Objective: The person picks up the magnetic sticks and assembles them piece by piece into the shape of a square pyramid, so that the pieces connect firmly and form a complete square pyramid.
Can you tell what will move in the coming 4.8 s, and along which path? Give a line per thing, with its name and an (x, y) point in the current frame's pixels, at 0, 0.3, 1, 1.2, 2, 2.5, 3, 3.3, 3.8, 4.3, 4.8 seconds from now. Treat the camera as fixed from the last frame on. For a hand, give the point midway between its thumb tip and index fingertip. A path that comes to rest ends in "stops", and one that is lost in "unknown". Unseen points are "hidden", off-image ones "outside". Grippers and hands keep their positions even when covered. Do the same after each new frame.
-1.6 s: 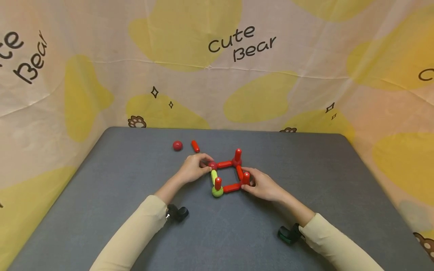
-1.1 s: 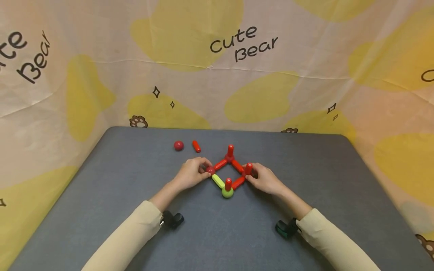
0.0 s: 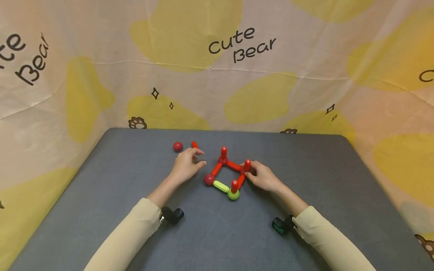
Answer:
red magnetic stick: (195, 145) (195, 145) (197, 146) (196, 146) (202, 153) (204, 154) (209, 161) (209, 167) (209, 173) stops
left hand: (202, 158) (199, 148) (197, 144) (197, 145) (199, 153) (201, 155) (208, 162) (209, 168) (209, 174) (208, 175) (208, 181)

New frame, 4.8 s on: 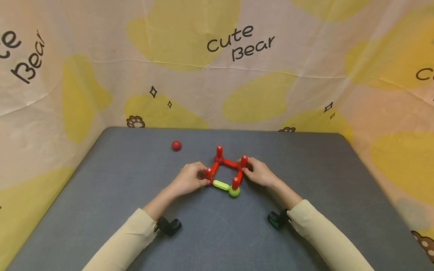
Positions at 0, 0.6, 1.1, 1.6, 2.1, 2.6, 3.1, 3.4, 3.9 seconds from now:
red magnetic stick: (209, 174) (214, 176) (215, 177) (215, 177) (217, 177) (221, 174) stops
left hand: (207, 179) (211, 183) (212, 182) (214, 179) (215, 179) (219, 176) (220, 174) (220, 174) (218, 171)
right hand: (238, 166) (237, 160) (241, 160) (244, 172) (240, 180) (236, 177) (232, 175) (232, 175) (235, 171)

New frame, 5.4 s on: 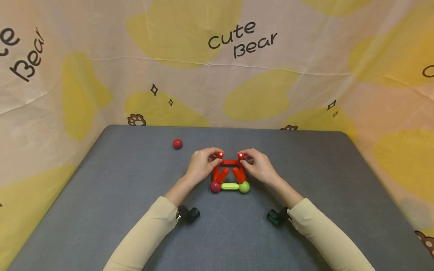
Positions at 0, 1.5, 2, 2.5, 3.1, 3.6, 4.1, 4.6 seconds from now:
left hand: (219, 157) (223, 163) (223, 162) (223, 163) (223, 163) (222, 162) (215, 159) (191, 142)

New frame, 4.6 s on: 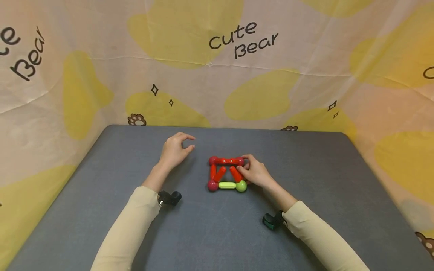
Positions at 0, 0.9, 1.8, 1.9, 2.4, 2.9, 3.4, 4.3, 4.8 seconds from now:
red magnetic ball: (178, 144) (178, 144) (192, 145) (195, 146) (213, 153) (225, 159) (227, 161) stops
left hand: (191, 143) (178, 143) (192, 145) (195, 146) (212, 154) (225, 160) (226, 161) stops

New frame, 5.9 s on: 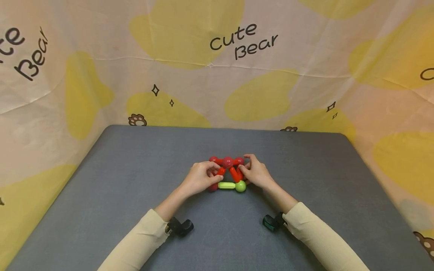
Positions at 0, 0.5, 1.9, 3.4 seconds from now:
left hand: (219, 175) (219, 174) (220, 173) (210, 177)
right hand: (239, 161) (231, 155) (225, 162) (239, 179)

